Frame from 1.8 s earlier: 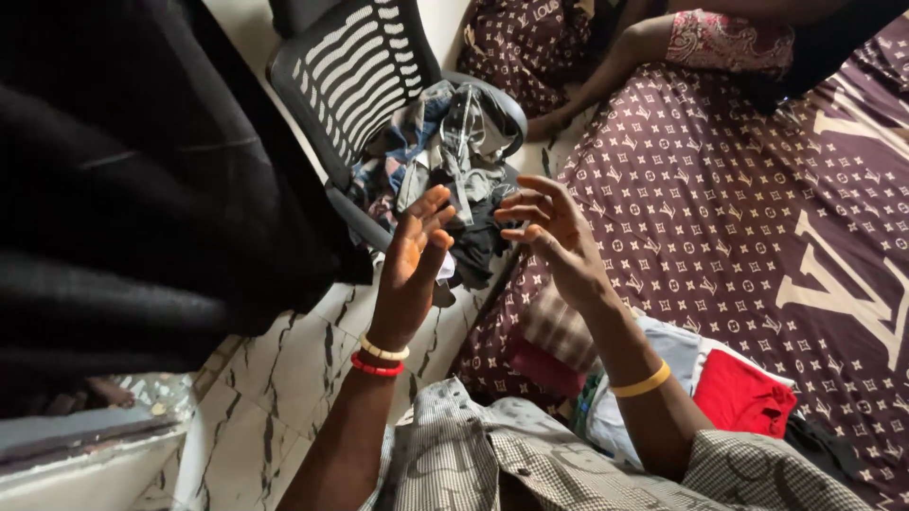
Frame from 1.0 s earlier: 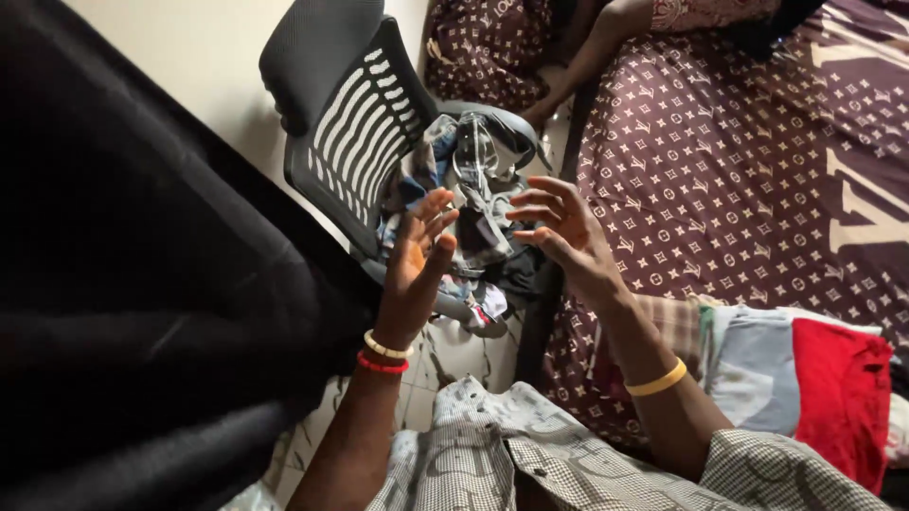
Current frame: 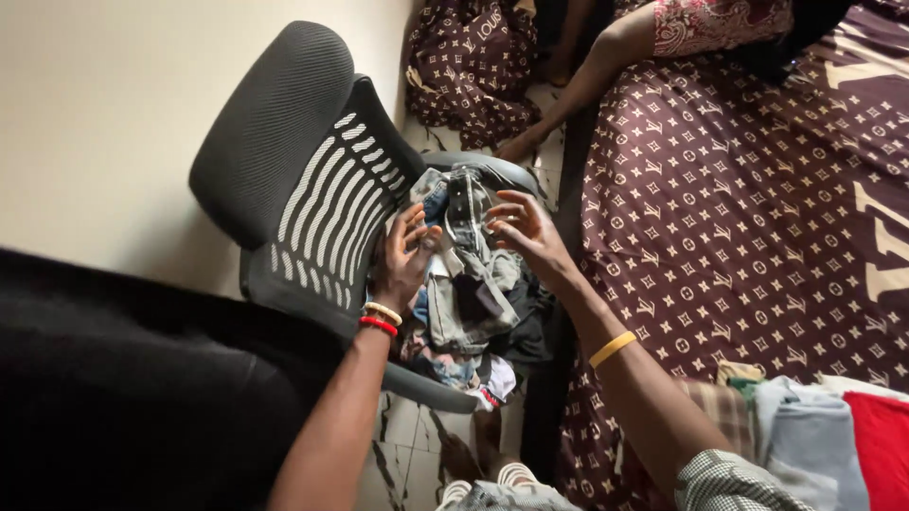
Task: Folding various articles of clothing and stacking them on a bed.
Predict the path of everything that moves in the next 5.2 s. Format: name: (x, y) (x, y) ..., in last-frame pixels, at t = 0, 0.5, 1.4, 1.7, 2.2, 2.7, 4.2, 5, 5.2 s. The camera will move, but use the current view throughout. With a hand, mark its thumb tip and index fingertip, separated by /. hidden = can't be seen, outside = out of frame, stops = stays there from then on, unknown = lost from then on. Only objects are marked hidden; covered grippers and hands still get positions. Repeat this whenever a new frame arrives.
blue and pink camouflage denim shorts: (423, 277) (412, 256) (415, 229) (413, 200) (469, 220) (575, 247) outside outside outside
grey and black denim shorts: (466, 273) (454, 254) (465, 249) (482, 232) (563, 266) (673, 330) outside outside outside
left hand: (436, 234)/(419, 207) (421, 210)/(396, 193) (412, 196)/(395, 187) (407, 183)/(387, 176) (458, 191)/(430, 183) (554, 231)/(517, 217) outside outside outside
right hand: (498, 225)/(498, 196) (459, 198)/(474, 176) (477, 196)/(487, 171) (498, 186)/(511, 150) (600, 213)/(634, 155) (741, 280)/(815, 213) outside outside outside

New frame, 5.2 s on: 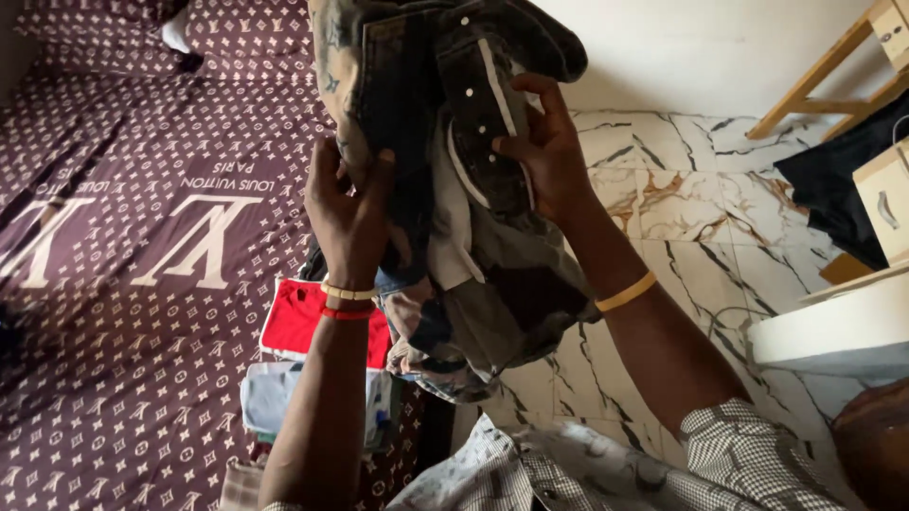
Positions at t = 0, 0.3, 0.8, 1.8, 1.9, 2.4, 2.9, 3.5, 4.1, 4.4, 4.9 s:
blue and pink camouflage denim shorts: (402, 210) (419, 190) (462, 170) (477, 100) (473, 92) (468, 51) (478, 76) (472, 124) (397, 166) (347, 178) (328, 203)
grey and black denim shorts: (494, 220) (514, 202) (556, 184) (574, 126) (571, 118) (556, 70) (541, 59) (521, 90) (443, 131) (392, 151) (361, 185)
left hand: (386, 156)/(363, 149) (403, 131)/(378, 119) (449, 107)/(422, 103) (470, 29)/(444, 28) (467, 20)/(441, 13) outside (445, 22)/(419, 21) (434, 74)/(412, 88) (352, 119)/(327, 132) (297, 136)/(280, 146) (286, 167)/(268, 169)
right hand: (494, 147)/(512, 80) (512, 123)/(531, 56) (557, 106)/(579, 33) (585, 47)/outside (580, 37)/outside outside outside (478, 37)/outside (395, 90)/(368, 44) (335, 115)/(309, 77) (314, 160)/(294, 134)

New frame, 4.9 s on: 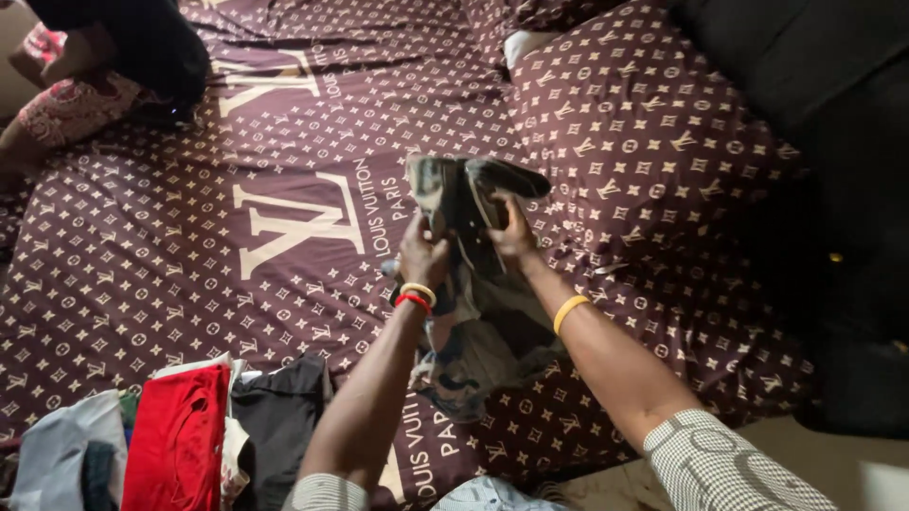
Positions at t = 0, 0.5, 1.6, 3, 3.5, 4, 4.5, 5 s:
blue and pink camouflage denim shorts: (446, 291) (443, 295) (427, 207) (412, 234) (499, 261) (502, 303) outside (468, 353)
grey and black denim shorts: (497, 284) (505, 286) (491, 202) (470, 132) stops
left hand: (448, 233)/(435, 218) (439, 244)/(427, 235) (444, 199)/(435, 187) (335, 208)/(341, 193) (542, 361)/(465, 306) (437, 378)/(401, 337) (474, 344)/(469, 277) (252, 386)/(282, 243)
right hand: (484, 229)/(491, 198) (493, 234)/(498, 204) (475, 178)/(484, 148) (473, 179)/(464, 175) (508, 236)/(522, 199) (640, 238)/(622, 208) (636, 343)/(640, 262) (638, 247)/(636, 242)

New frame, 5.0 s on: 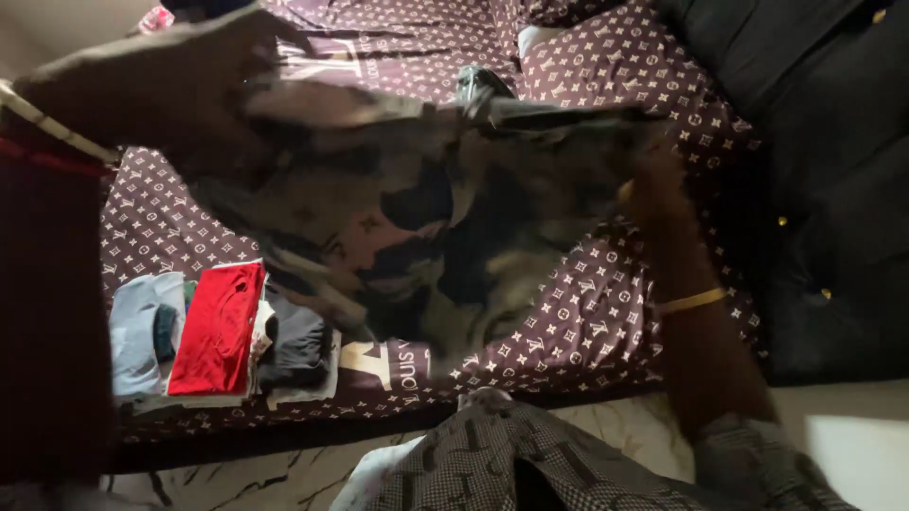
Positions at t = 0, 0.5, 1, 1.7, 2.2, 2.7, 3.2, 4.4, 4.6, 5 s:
blue and pink camouflage denim shorts: (433, 213) (474, 152) (486, 196) (491, 292) (495, 355) (483, 324) stops
left hand: (276, 143)/(307, 51) (280, 116)/(278, 72) (284, 166)/(306, 80) (351, 324)/(355, 274) (371, 318)/(382, 272) (402, 258)/(392, 244) (398, 245)/(385, 234) (435, 256)/(423, 238) (432, 254)/(420, 236) (405, 346)/(380, 329)
right hand: (592, 175)/(591, 171) (661, 57)/(671, 78) (704, 19)/(694, 35) (620, 266)/(609, 250) (598, 264)/(595, 259) (539, 235)/(552, 231) (534, 233)/(550, 227) (494, 257)/(505, 230) (497, 256)/(509, 230) (581, 335)/(601, 311)

